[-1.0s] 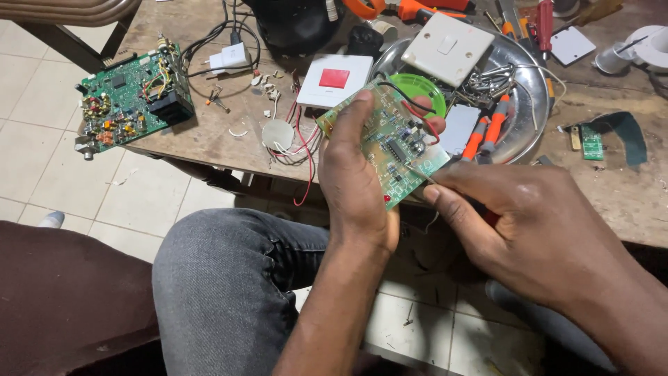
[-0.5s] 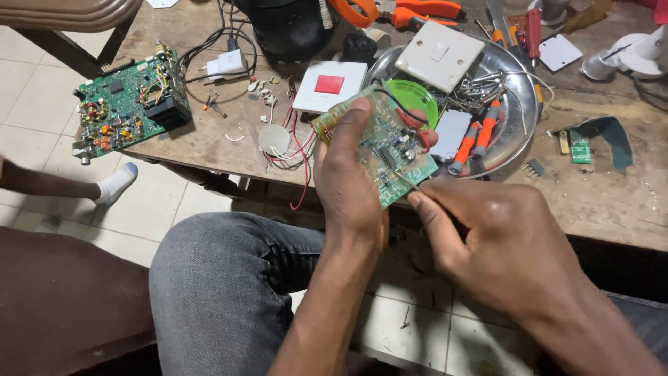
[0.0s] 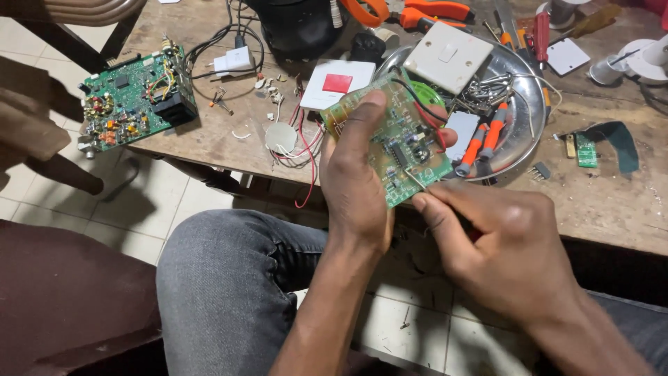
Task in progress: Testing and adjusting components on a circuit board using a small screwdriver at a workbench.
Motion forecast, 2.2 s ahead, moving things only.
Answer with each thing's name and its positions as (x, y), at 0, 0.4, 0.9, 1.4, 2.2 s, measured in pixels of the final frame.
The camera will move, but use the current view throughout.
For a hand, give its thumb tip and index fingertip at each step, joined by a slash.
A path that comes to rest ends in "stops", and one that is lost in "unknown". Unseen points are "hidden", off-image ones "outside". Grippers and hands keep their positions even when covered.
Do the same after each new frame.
small orange-handled screwdriver: (438, 202) (446, 198) (451, 197) (457, 200) (455, 192)
left hand: (379, 98)/(420, 109) (375, 99)/(420, 102) (372, 100)/(413, 104) (369, 102)/(410, 108) (359, 100)/(403, 102)
right hand: (421, 205)/(416, 211) (423, 200)/(423, 216) (437, 194)/(431, 206) (440, 207)/(443, 202) (445, 201)/(444, 191)

